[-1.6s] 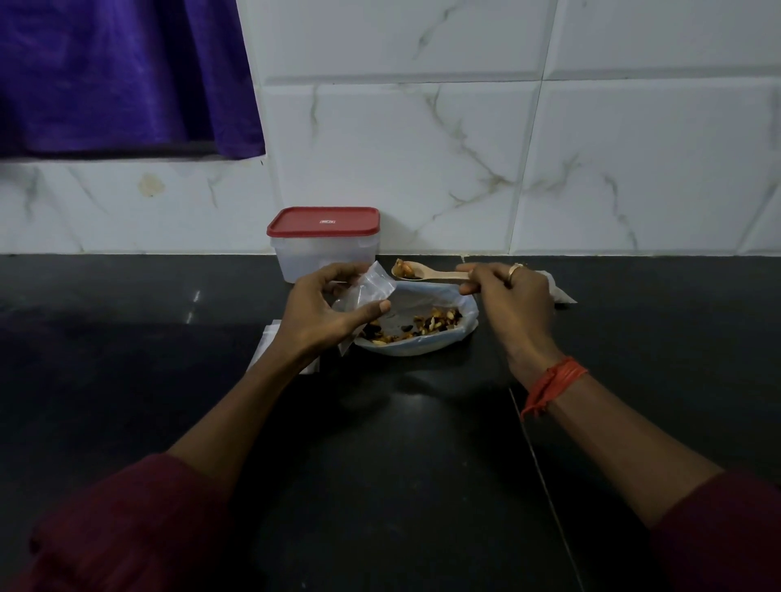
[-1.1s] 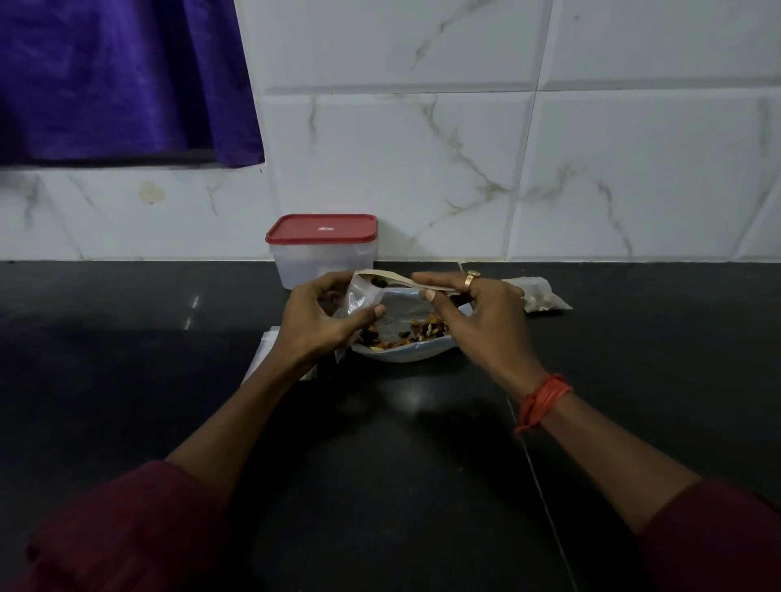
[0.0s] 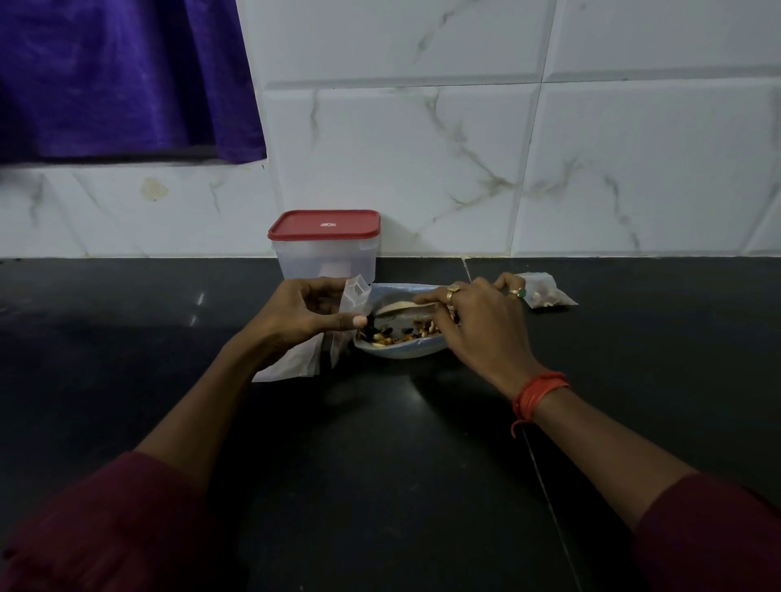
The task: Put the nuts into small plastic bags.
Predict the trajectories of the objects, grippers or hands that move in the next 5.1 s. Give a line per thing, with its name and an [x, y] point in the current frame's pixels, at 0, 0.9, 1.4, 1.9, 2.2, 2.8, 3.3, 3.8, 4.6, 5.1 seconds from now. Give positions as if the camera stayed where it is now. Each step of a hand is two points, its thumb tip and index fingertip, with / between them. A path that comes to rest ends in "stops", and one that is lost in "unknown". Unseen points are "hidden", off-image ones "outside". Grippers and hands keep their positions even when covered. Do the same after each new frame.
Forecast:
small wooden spoon: [410, 305] [393, 309] [408, 315] [423, 311] [409, 315] [417, 327] [425, 321] [432, 296] [413, 280] [419, 314]
left hand: [358, 320]/[358, 286] [362, 311]/[359, 283] [363, 311]/[362, 281] [364, 316]/[363, 281] [366, 318]/[365, 282] [366, 319]/[365, 283] [368, 320]/[367, 284] [376, 331]/[373, 286] [367, 320]/[361, 277] [365, 313]/[358, 272]
right hand: [432, 300]/[417, 294] [425, 315]/[401, 301] [429, 308]/[415, 303] [443, 298]/[428, 298] [428, 307]/[413, 304] [436, 306]/[440, 328] [444, 296]/[444, 321] [466, 277]/[445, 283] [444, 280]/[427, 268] [435, 303]/[422, 303]

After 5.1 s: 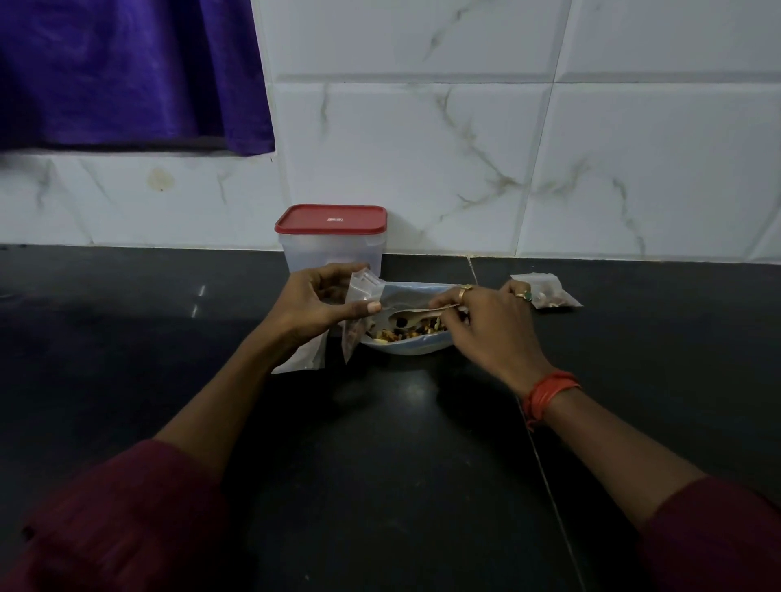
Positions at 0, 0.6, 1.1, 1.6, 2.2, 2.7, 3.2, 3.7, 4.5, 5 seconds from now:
small wooden spoon: [426, 311] [415, 324] [422, 312] [404, 292] [409, 294] [427, 296] [431, 317] [423, 320] [405, 286] [416, 276]
left hand: [372, 308]/[366, 267] [376, 311]/[373, 270] [377, 312]/[371, 269] [379, 313]/[375, 274] [376, 317]/[372, 275] [369, 327]/[369, 265] [368, 319]/[367, 255] [372, 316]/[367, 256] [375, 312]/[361, 255] [374, 307]/[358, 250]
right hand: [442, 300]/[429, 300] [432, 311]/[423, 334] [457, 299]/[448, 326] [426, 295]/[410, 278] [431, 294]/[416, 281] [449, 297]/[438, 287] [452, 292]/[440, 304] [454, 301]/[455, 334] [435, 293]/[414, 275] [453, 282]/[430, 265]

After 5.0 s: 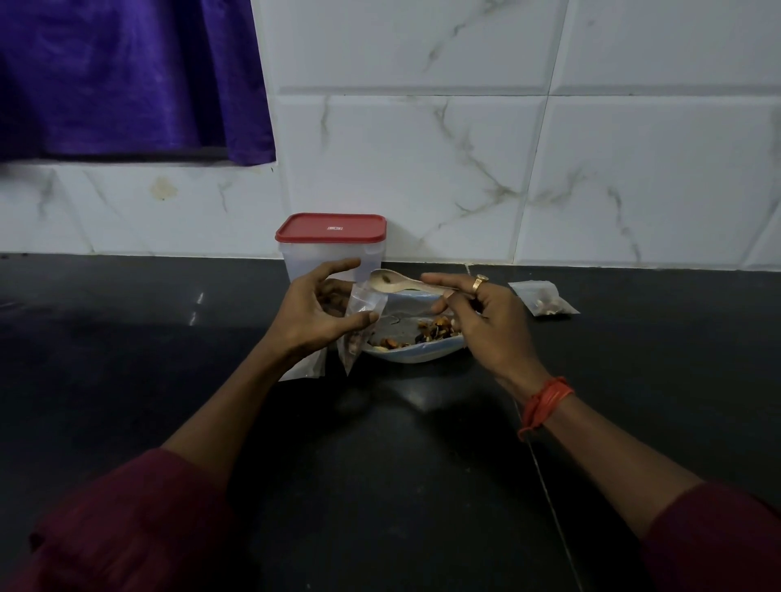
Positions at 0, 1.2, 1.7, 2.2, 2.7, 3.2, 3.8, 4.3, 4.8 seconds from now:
small wooden spoon: [415, 284] [435, 336] stops
small clear zip bag: [360, 321] [392, 318] [413, 337] [419, 343] [417, 343] [417, 341] [419, 338] [418, 333] [412, 299]
left hand: [374, 315]/[358, 259] [409, 317]/[392, 261] [406, 308]/[406, 300] [408, 312]/[409, 308] [406, 310]/[410, 308] [412, 306]/[411, 308] [414, 310]/[415, 305] [403, 302]/[401, 302] [417, 323]/[406, 287]
right hand: [451, 291]/[428, 274] [421, 305]/[419, 305] [418, 307]/[422, 295] [413, 310]/[419, 304] [420, 310]/[424, 305] [421, 308]/[424, 308] [424, 309]/[426, 304] [429, 306]/[432, 305] [452, 287]/[449, 286]

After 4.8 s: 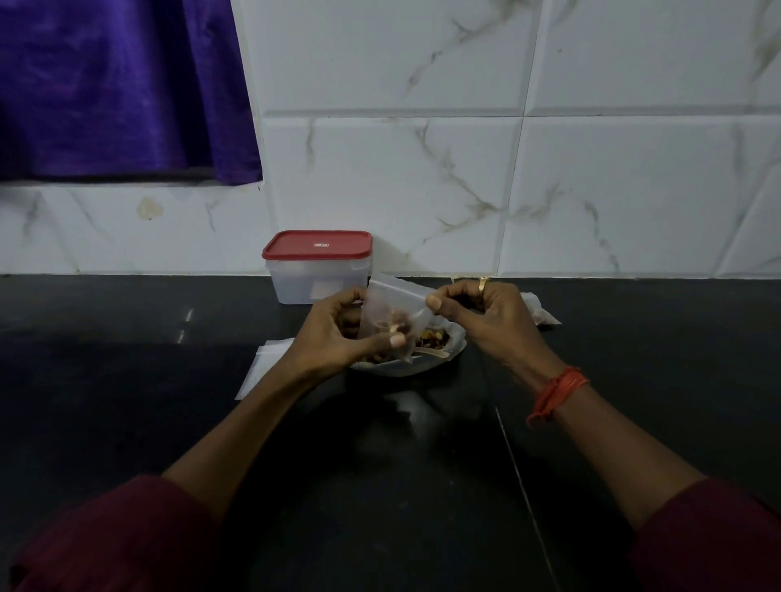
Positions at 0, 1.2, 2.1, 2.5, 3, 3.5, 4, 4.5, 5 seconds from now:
small clear zip bag: [393, 315] [385, 292] [506, 311] stops
small clear zip bag: hidden hidden hidden hidden [280, 366] [280, 365] [396, 292] [390, 311] [401, 314]
left hand: [400, 338]/[389, 302] [383, 295]/[381, 297] [360, 294]/[356, 287] [329, 284]/[319, 279] [272, 365]/[273, 342] [280, 347]/[271, 340] [361, 301]/[363, 304] [405, 332]/[391, 335] [399, 328]/[387, 329]
right hand: [432, 302]/[431, 300] [413, 310]/[417, 302] [523, 306]/[527, 311] [514, 296]/[522, 292] [394, 338]/[392, 327] [388, 343]/[387, 334] [400, 320]/[395, 303] [403, 312]/[400, 312] [407, 323]/[420, 312]

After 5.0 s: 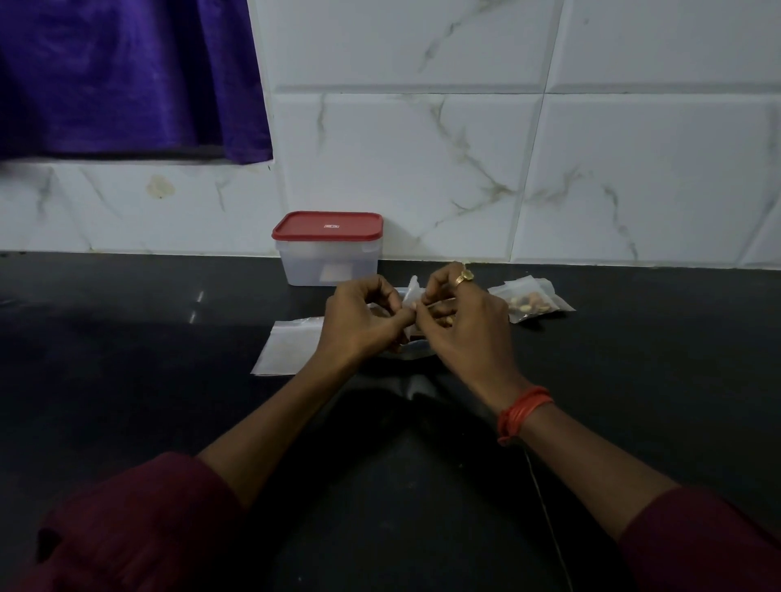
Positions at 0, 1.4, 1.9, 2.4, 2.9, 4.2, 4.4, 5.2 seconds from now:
small wooden spoon: [422, 330] [422, 330] [422, 330] [422, 330] [422, 315] [443, 301] [435, 306] [434, 308]
small clear zip bag: [412, 297] [399, 306] [397, 306] [380, 295] [356, 286] [366, 299] stops
left hand: [410, 311]/[397, 312] [370, 290]/[364, 256] [413, 321]/[398, 257] [408, 321]/[387, 262] [380, 286]/[356, 253] [390, 307]/[375, 267] stops
right hand: [419, 306]/[432, 295] [439, 309]/[425, 300] [409, 322]/[420, 298] [441, 286]/[441, 291] [447, 318]/[441, 310] [469, 281]/[464, 289] [460, 285]/[454, 294] [468, 291]/[457, 301]

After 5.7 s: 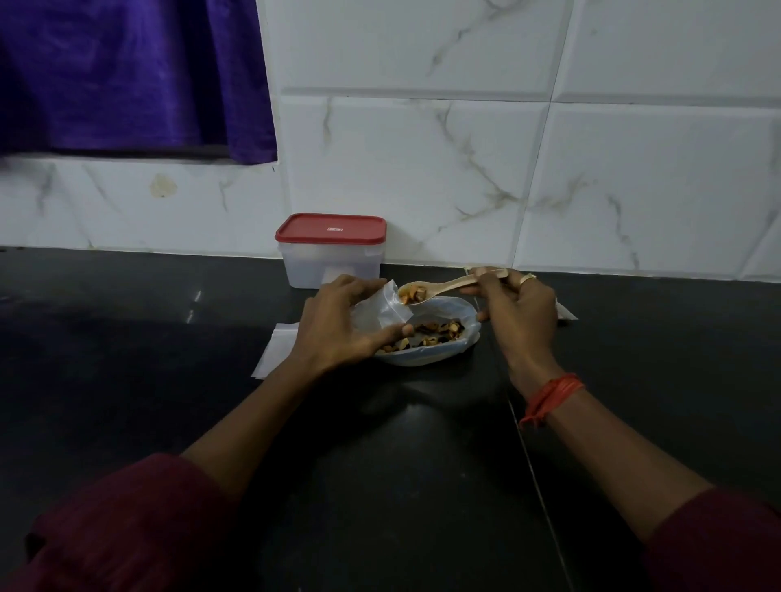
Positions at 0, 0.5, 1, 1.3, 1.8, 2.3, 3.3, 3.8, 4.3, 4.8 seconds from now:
small wooden spoon: [449, 286] [437, 279] [421, 313] [433, 317] [439, 318] [431, 322] [438, 298] [417, 292] [434, 316] [409, 325]
small clear zip bag: [379, 311] [374, 307] [367, 306] [367, 306] [361, 311] [359, 321] [362, 327] [361, 324] [354, 316] [354, 318]
left hand: [407, 325]/[386, 280] [403, 312]/[382, 276] [391, 310]/[371, 275] [391, 313]/[373, 275] [383, 323]/[365, 271] [379, 326]/[363, 278] [386, 332]/[374, 287] [384, 325]/[370, 284] [372, 317]/[356, 276] [373, 322]/[361, 284]
right hand: [480, 269]/[474, 279] [460, 276]/[458, 269] [440, 309]/[434, 297] [445, 300]/[439, 297] [449, 296]/[442, 306] [447, 294]/[440, 308] [483, 287]/[465, 288] [437, 297]/[430, 285] [438, 307]/[433, 304] [416, 322]/[407, 314]

